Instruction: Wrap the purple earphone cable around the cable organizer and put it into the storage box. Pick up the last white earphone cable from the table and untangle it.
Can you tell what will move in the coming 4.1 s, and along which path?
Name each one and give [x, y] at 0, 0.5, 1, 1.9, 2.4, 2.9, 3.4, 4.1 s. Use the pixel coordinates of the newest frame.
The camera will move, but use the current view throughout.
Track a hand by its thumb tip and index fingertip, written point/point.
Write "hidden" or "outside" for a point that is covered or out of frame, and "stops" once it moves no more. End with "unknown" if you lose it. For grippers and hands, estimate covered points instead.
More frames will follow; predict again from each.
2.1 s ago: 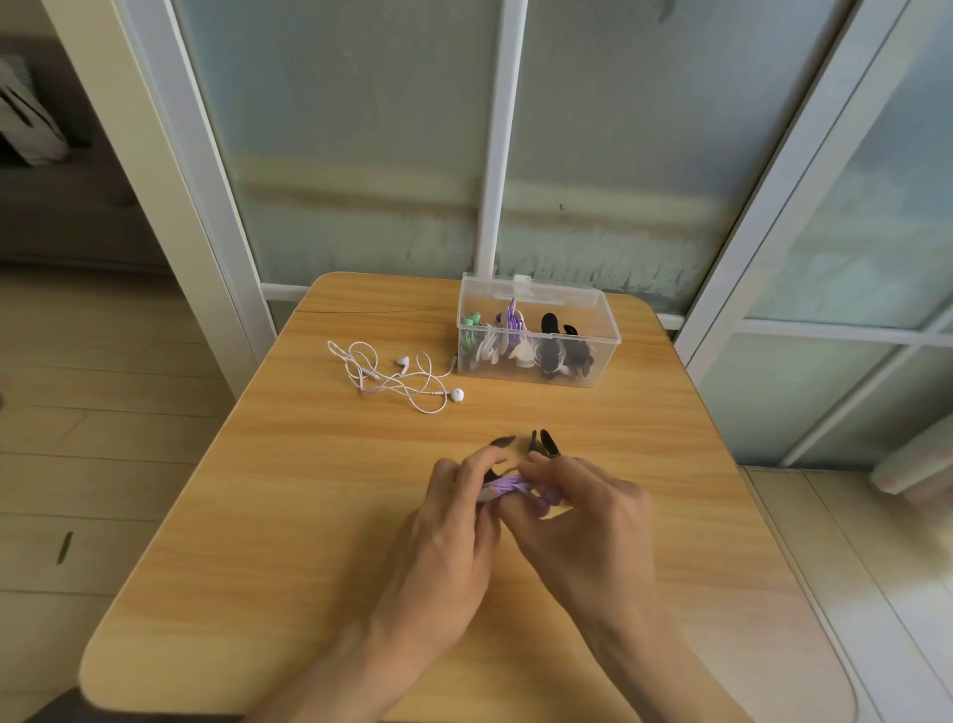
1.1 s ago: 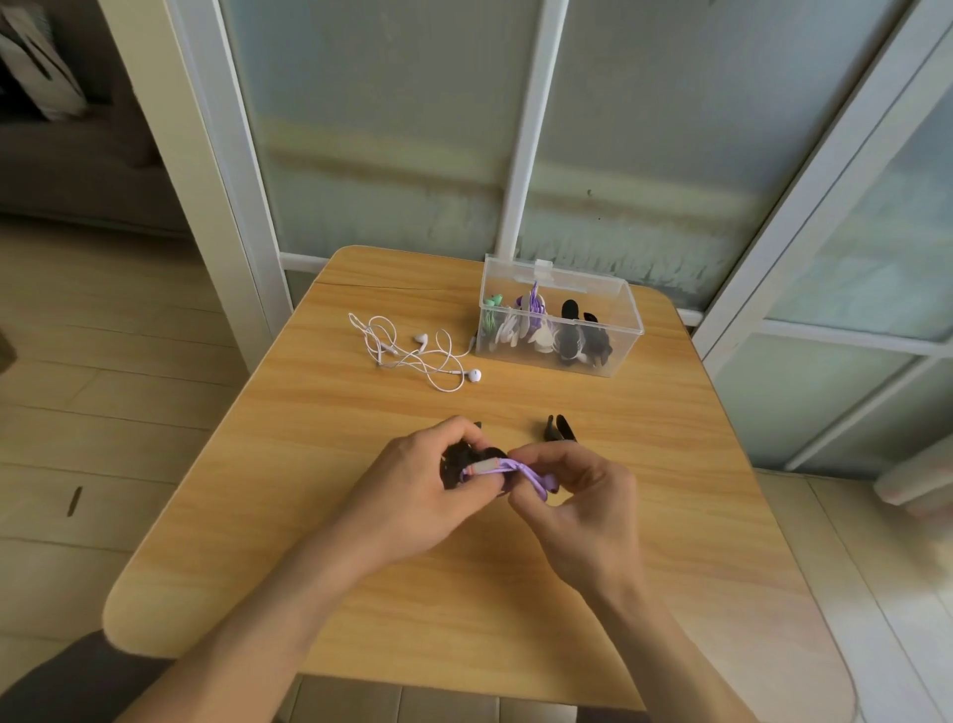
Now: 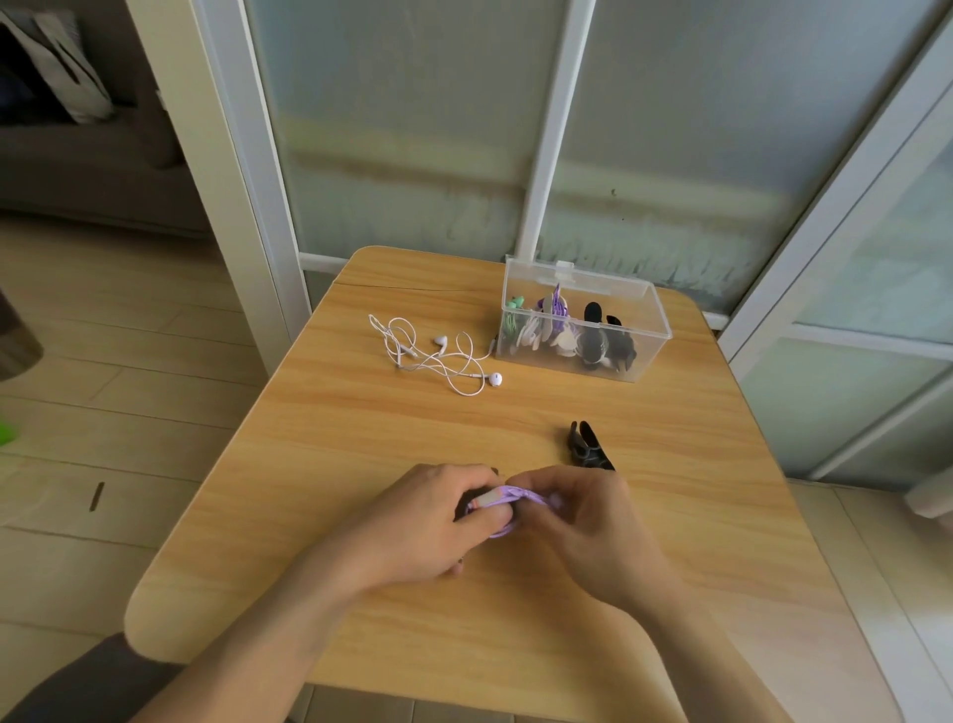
purple earphone cable: [509, 498] [498, 478] [508, 483] [427, 429] [529, 293] [567, 307] [575, 314] [586, 323]
black cable organizer: [476, 505] [501, 471] [539, 465] [417, 405] [537, 289] [572, 310] [579, 313] [590, 316]
white earphone cable: [432, 358] [432, 358] [432, 358] [432, 358] [432, 358] [432, 358] [441, 354] [470, 413]
left hand: [509, 504]/[504, 519] [515, 488]/[496, 496] [544, 446]/[525, 428] [398, 385]/[441, 405] [448, 391]/[451, 397] [441, 386]/[442, 393] [432, 367]/[445, 373] [478, 417]/[461, 427]
right hand: [515, 499]/[502, 495] [519, 485]/[502, 456] [539, 473]/[515, 463] [420, 458]/[421, 459] [548, 293]/[554, 282] [608, 314]/[606, 313] [530, 311]/[492, 287] [529, 377]/[537, 400]

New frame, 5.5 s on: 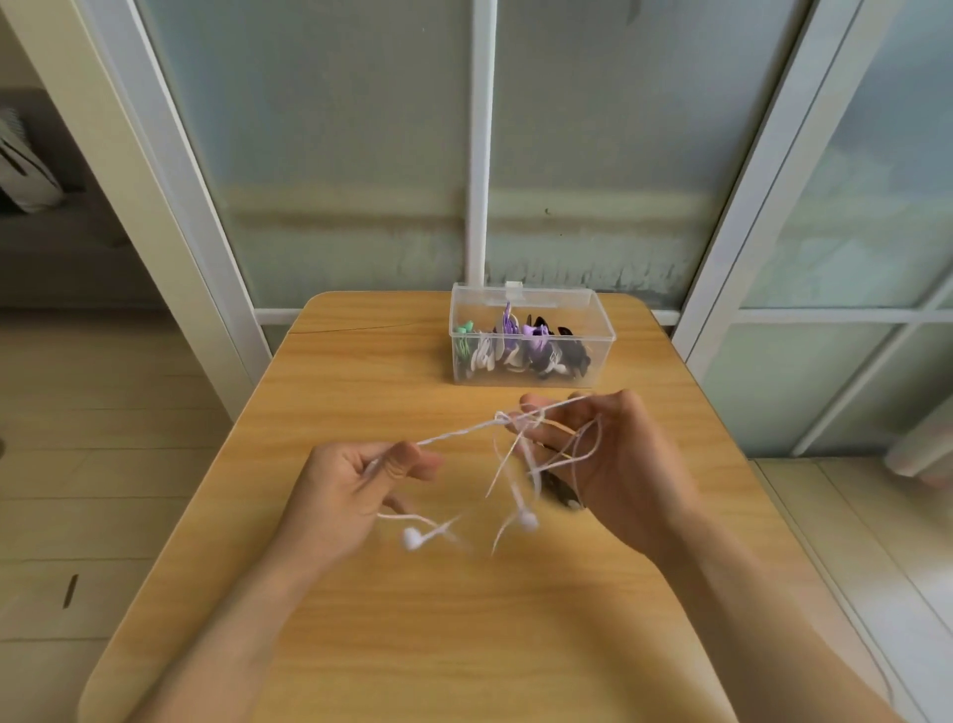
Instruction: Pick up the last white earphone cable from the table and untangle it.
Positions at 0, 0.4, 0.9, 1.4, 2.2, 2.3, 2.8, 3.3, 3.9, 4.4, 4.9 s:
white earphone cable: [503, 432] [516, 437] [510, 434] [453, 462] [474, 490] [484, 486] [489, 461] [488, 461] [494, 443] [500, 456] [505, 465]
left hand: [421, 439]/[439, 461] [420, 451]/[406, 472] [374, 432]/[341, 456] [384, 390]/[330, 443] [431, 470]/[433, 488] [421, 480]/[403, 494] [394, 382]/[360, 438] [349, 356]/[313, 422] [342, 380]/[315, 423] [360, 437]/[342, 389] [502, 527]/[498, 524]
right hand: [575, 409]/[542, 415] [633, 388]/[603, 409] [632, 404]/[614, 420] [501, 439]/[511, 381] [493, 415]/[492, 456] [527, 403]/[539, 438] [567, 385]/[559, 393] [554, 409]/[556, 406] [608, 372]/[593, 385] [593, 387]/[572, 401] [563, 386]/[538, 401]

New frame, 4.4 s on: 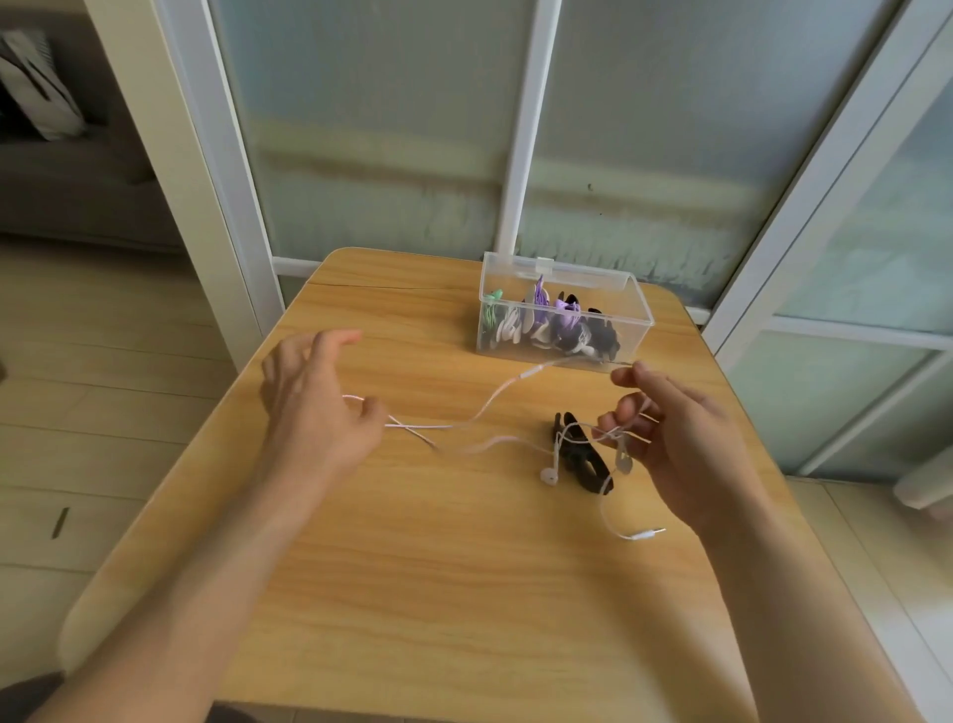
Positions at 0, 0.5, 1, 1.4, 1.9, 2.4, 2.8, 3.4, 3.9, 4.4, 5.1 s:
white earphone cable: [521, 429] [530, 437] [479, 408] [506, 444] [538, 427] [447, 432] [399, 422] [393, 407] [410, 405] [440, 414] [450, 423]
left hand: [378, 392]/[363, 339] [520, 502]/[516, 497] [296, 341]/[312, 348] [381, 370]/[371, 327] [520, 446]/[525, 458] [399, 334]/[419, 351] [376, 343]/[392, 361] [233, 334]/[253, 334] [319, 335]/[313, 328] [399, 354]/[396, 348] [428, 360]/[442, 378]
right hand: [634, 366]/[607, 379] [606, 358]/[577, 371] [674, 365]/[648, 370] [604, 379]/[566, 366] [570, 385]/[561, 385] [581, 418]/[586, 392] [468, 480]/[467, 423] [596, 412]/[586, 437] [549, 395]/[546, 401] [439, 452]/[463, 420] [458, 441]/[469, 445]

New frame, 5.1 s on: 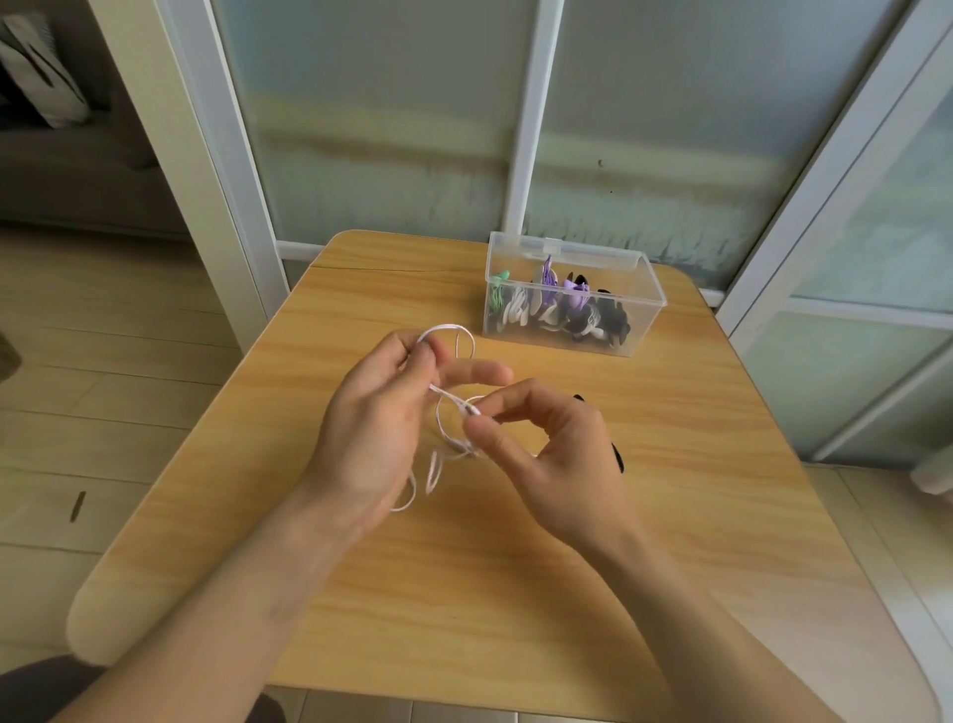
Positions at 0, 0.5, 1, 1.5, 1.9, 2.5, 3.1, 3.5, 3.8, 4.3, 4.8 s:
white earphone cable: [454, 404] [464, 453] [449, 459] [488, 403] [468, 403] [514, 398] [479, 403] [480, 406] [492, 415] [516, 427] [469, 413]
left hand: [432, 340]/[446, 358] [460, 490]/[460, 439] [430, 534]/[431, 510] [373, 370]/[358, 391] [437, 375]/[433, 409] [416, 396]/[371, 450] [463, 422]/[476, 438] [451, 366]/[478, 351] [464, 391]/[483, 380] [482, 423]/[479, 472] [440, 361]/[464, 354]
right hand: [463, 423]/[474, 427] [525, 410]/[528, 423] [439, 480]/[464, 478] [607, 358]/[600, 372] [499, 416]/[507, 347] [636, 328]/[634, 332] [515, 401]/[499, 349] [474, 409]/[452, 432] [459, 472]/[459, 503] [560, 399]/[571, 415] [487, 442]/[466, 426]

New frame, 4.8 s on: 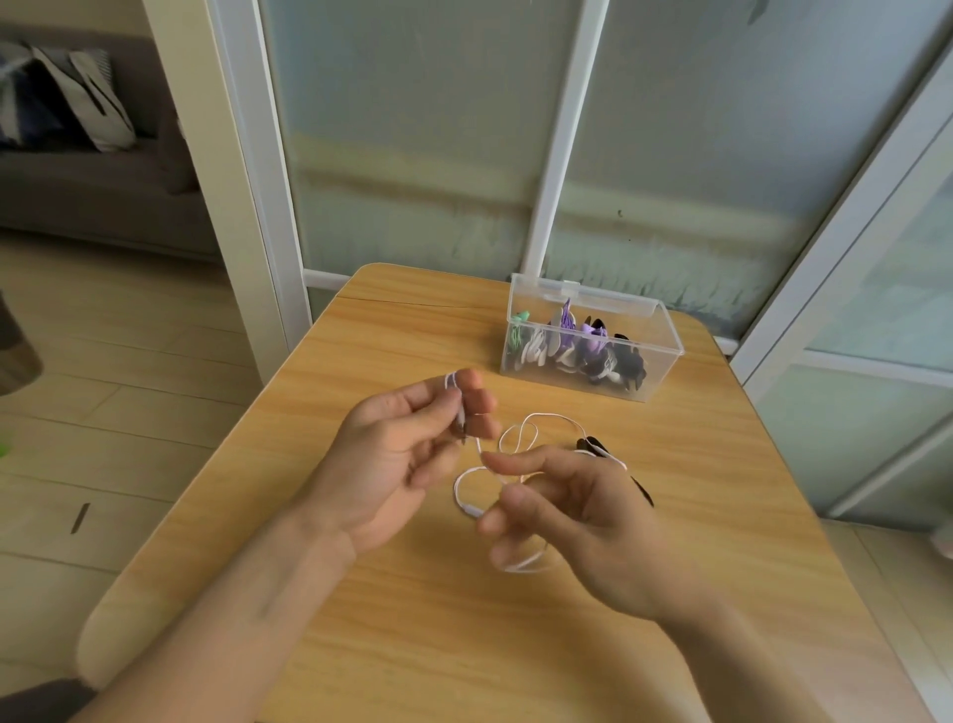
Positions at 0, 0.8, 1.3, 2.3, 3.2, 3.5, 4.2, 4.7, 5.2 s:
white earphone cable: [490, 455] [480, 466] [502, 431] [530, 482] [516, 513] [527, 543] [478, 463] [537, 521] [494, 427]
left hand: [465, 402]/[488, 396] [457, 414]/[473, 396] [431, 373]/[450, 375] [496, 451]/[479, 500] [490, 423]/[465, 474] [504, 433]/[467, 489] [451, 362]/[476, 338] [518, 486]/[521, 529] [489, 411]/[521, 370]
right hand: [507, 485]/[486, 468] [474, 567]/[464, 474] [547, 441]/[523, 432] [548, 479]/[560, 487] [525, 533]/[473, 445] [495, 472]/[506, 481] [474, 495]/[483, 554] [578, 427]/[591, 507] [492, 470]/[475, 490]

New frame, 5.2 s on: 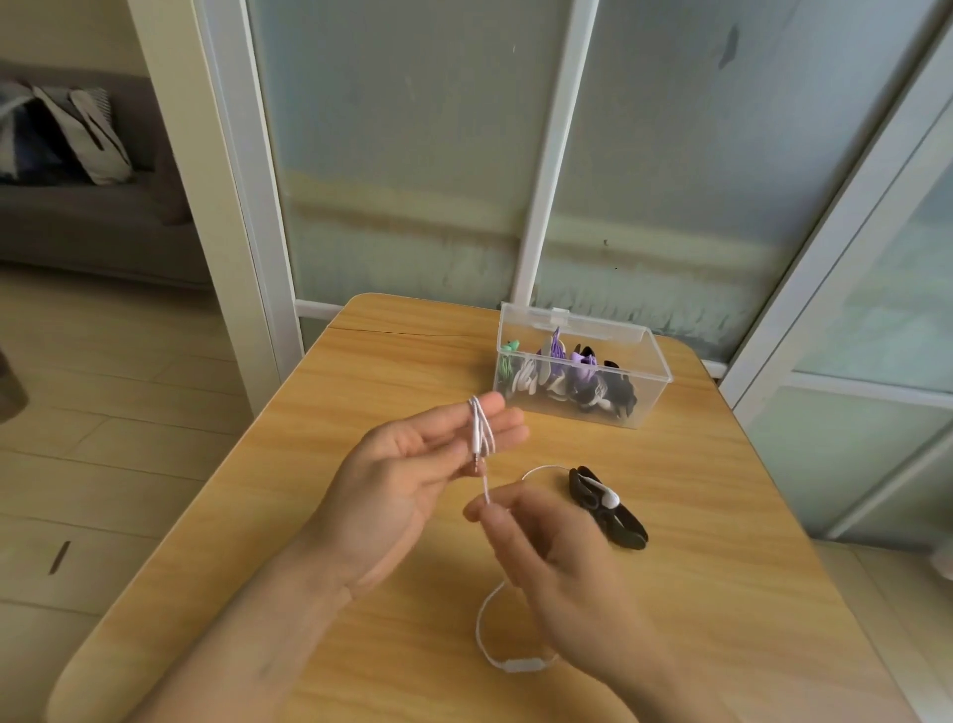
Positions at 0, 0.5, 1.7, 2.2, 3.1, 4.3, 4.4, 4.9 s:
white earphone cable: [484, 462] [511, 502] [504, 474] [503, 481] [517, 491] [485, 458] [481, 444] [402, 423]
left hand: [479, 446]/[510, 403] [488, 484]/[497, 505] [512, 466]/[539, 468] [495, 483]/[510, 499] [534, 519]/[552, 512] [453, 387]/[463, 459] [450, 395]/[476, 413] [316, 375]/[314, 405]
right hand: [482, 506]/[466, 527] [519, 529]/[525, 545] [511, 502]/[506, 545] [510, 508]/[506, 546] [542, 475]/[541, 512] [527, 484]/[507, 525] [508, 500]/[488, 515] [545, 491]/[544, 497]

